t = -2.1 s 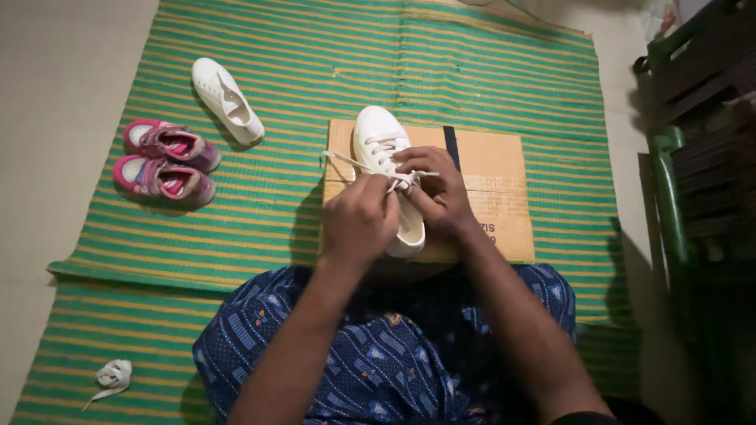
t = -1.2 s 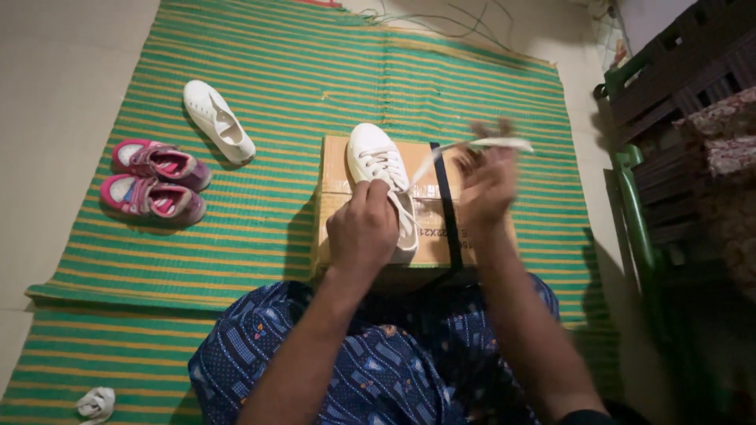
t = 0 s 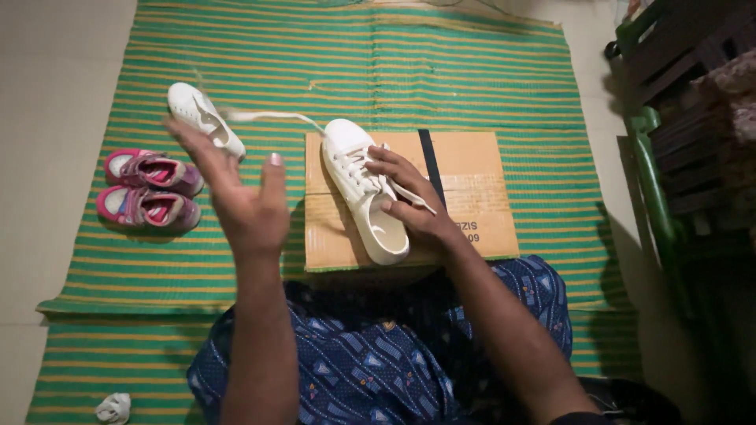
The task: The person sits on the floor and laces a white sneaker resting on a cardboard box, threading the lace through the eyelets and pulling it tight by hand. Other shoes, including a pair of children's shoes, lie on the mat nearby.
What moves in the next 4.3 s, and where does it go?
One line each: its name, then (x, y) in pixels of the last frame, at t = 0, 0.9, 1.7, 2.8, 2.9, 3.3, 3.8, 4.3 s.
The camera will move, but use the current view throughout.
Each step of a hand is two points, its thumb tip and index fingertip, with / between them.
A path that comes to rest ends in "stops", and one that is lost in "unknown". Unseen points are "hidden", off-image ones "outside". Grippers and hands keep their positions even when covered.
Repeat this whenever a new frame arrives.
white shoelace: (310, 123) (373, 184) (372, 180) (375, 188) (375, 186) (372, 195) (303, 186) (363, 196)
left hand: (302, 177)/(274, 147) (366, 201)/(358, 188) (370, 196)/(367, 175) (361, 209)/(363, 198) (365, 198)/(366, 188) (374, 222)/(359, 211) (219, 176)/(204, 169) (368, 213)/(351, 188)
right hand: (386, 212)/(364, 169) (375, 216)/(393, 148) (385, 208)/(367, 162) (379, 204)/(368, 168) (381, 204)/(368, 167) (382, 204)/(367, 169) (378, 204)/(367, 170) (388, 201)/(379, 192)

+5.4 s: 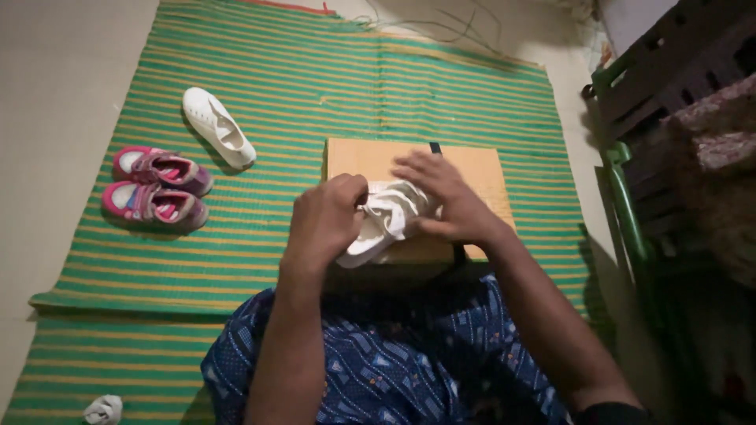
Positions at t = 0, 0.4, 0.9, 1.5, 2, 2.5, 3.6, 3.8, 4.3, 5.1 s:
white lace-up sneaker: (384, 215) (383, 212) (399, 213) (397, 210) (390, 194) (394, 187) (394, 188) (390, 188) (384, 191) (392, 189)
white shoelace: (384, 207) (387, 209) (402, 215) (403, 214) (412, 202) (397, 185) (386, 188) (391, 182) (388, 194) (387, 184)
left hand: (364, 210)/(361, 199) (350, 175)/(335, 177) (396, 192)/(373, 158) (397, 183)/(379, 162) (414, 199)/(408, 189) (392, 192)/(389, 161) (398, 210)/(382, 202) (396, 187)/(405, 189) (374, 160)/(388, 167) (373, 177)/(384, 151)
right hand: (415, 218)/(402, 172) (391, 229)/(399, 186) (396, 234)/(402, 192) (391, 232)/(402, 187) (392, 222)/(398, 182) (389, 202)/(407, 149) (403, 180)/(402, 172) (406, 179)/(403, 170) (393, 216)/(396, 162) (389, 203)/(394, 164)

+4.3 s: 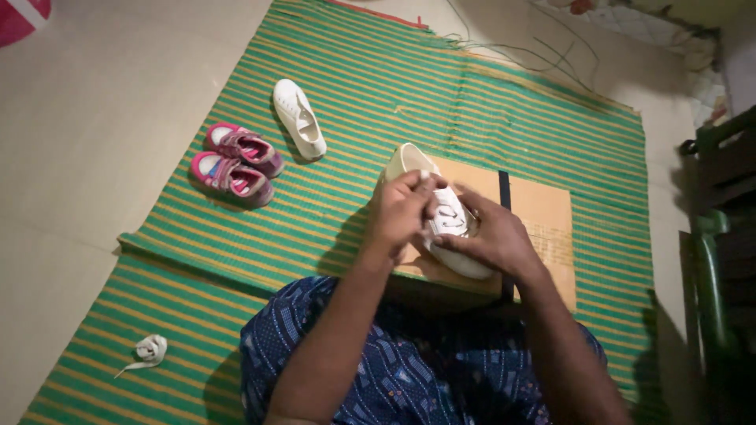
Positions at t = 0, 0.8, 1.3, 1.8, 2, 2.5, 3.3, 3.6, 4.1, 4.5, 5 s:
white lace-up sneaker: (442, 211) (451, 211) (455, 212) (460, 210) (459, 210) (457, 209) (451, 211) (451, 211) (455, 210) stops
white shoelace: (445, 215) (446, 204) (438, 199) (427, 184) (430, 196) (438, 196) (398, 187) (384, 151) (438, 168) stops
left hand: (440, 179)/(451, 189) (434, 195)/(451, 172) (440, 195)/(436, 188) (438, 175)/(418, 156) (372, 135)/(375, 133) (429, 218)/(429, 192) (325, 172)/(340, 198) (325, 120)/(342, 122) (466, 216)/(461, 211) (458, 207)/(458, 198) (453, 209)/(454, 201)
right hand: (445, 238)/(460, 184) (445, 225)/(458, 186) (449, 226)/(463, 190) (450, 224)/(465, 189) (450, 223)/(465, 189) (448, 223)/(463, 188) (448, 225)/(461, 188) (447, 224)/(461, 188) (461, 217)/(467, 192) (462, 203)/(466, 191) (463, 206)/(468, 200)

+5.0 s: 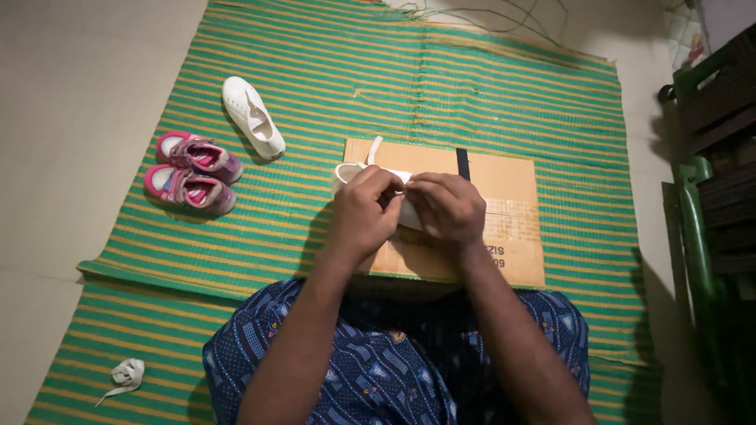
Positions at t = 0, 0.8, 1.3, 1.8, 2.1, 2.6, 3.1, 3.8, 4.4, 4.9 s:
white shoelace: (380, 156) (379, 159) (387, 172) (396, 182) (401, 183) (399, 181) (407, 190) (420, 202) (425, 225) (418, 234)
right hand: (411, 192)/(413, 185) (412, 194)/(415, 188) (417, 191)/(419, 184) (416, 198)/(417, 190) (418, 195)/(422, 190) (417, 201)/(418, 189) (415, 202)/(423, 193) (404, 217)/(423, 197) (412, 202)/(423, 194) (415, 202)/(424, 197)

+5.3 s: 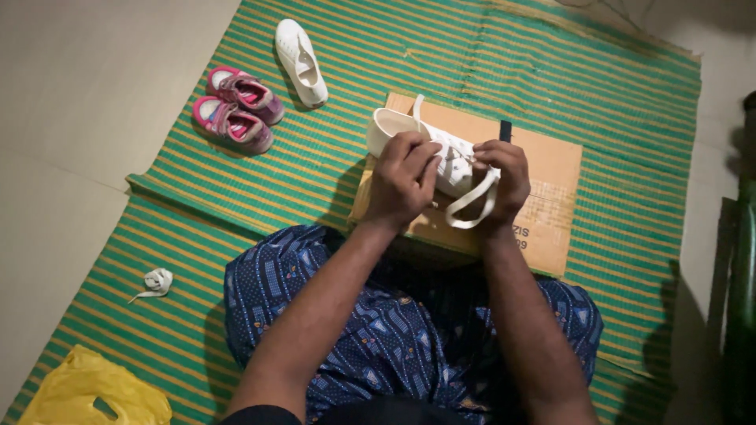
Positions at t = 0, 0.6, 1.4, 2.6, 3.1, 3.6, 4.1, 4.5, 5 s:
white shoelace: (472, 198) (496, 225) (438, 123) (447, 139) (445, 145) (443, 140) (435, 123) (378, 90) (448, 144)
left hand: (437, 158)/(438, 145) (432, 162)/(428, 147) (433, 166)/(435, 145) (428, 169)/(433, 144) (419, 161)/(428, 152) (446, 125)/(428, 127) (439, 101)/(430, 96) outside (433, 125)/(432, 113)
right hand: (476, 158)/(482, 154) (545, 324)/(541, 317) (450, 140)/(451, 131) (443, 138)/(449, 137) (449, 137)/(452, 138) (455, 126)/(458, 134) (454, 125)/(458, 131) (455, 125)/(452, 135) (461, 151)/(455, 153)

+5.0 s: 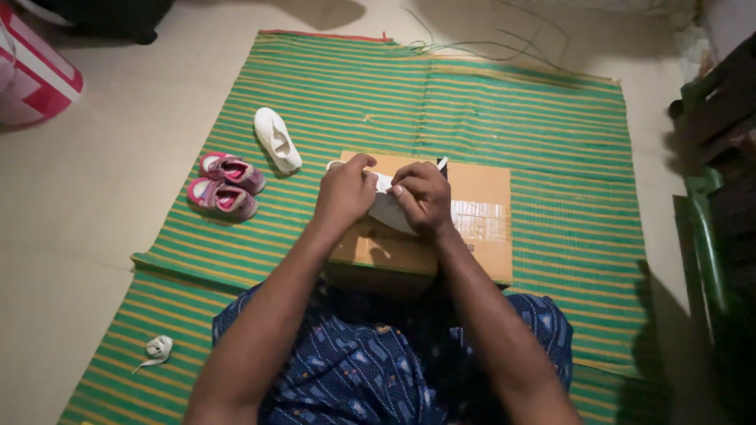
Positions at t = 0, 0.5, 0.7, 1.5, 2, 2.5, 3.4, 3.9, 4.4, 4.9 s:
white shoelace: (387, 184) (388, 176) (388, 178) (397, 180) (391, 176) (393, 175) (398, 176) (397, 176) (402, 171) (406, 171)
left hand: (374, 172)/(372, 162) (384, 148)/(387, 144) (384, 158)/(387, 149) (389, 173)/(392, 166) (381, 177)/(387, 162) (384, 176)/(386, 164) (391, 175)/(390, 171) stops
right hand: (396, 188)/(392, 190) (386, 199)/(390, 199) (401, 176)/(397, 180) (400, 170)/(404, 170) (400, 167)/(401, 169) (398, 169)/(402, 170) (403, 167)/(404, 166) (401, 169)/(403, 160) (397, 172)/(400, 162) (397, 173)/(402, 168)

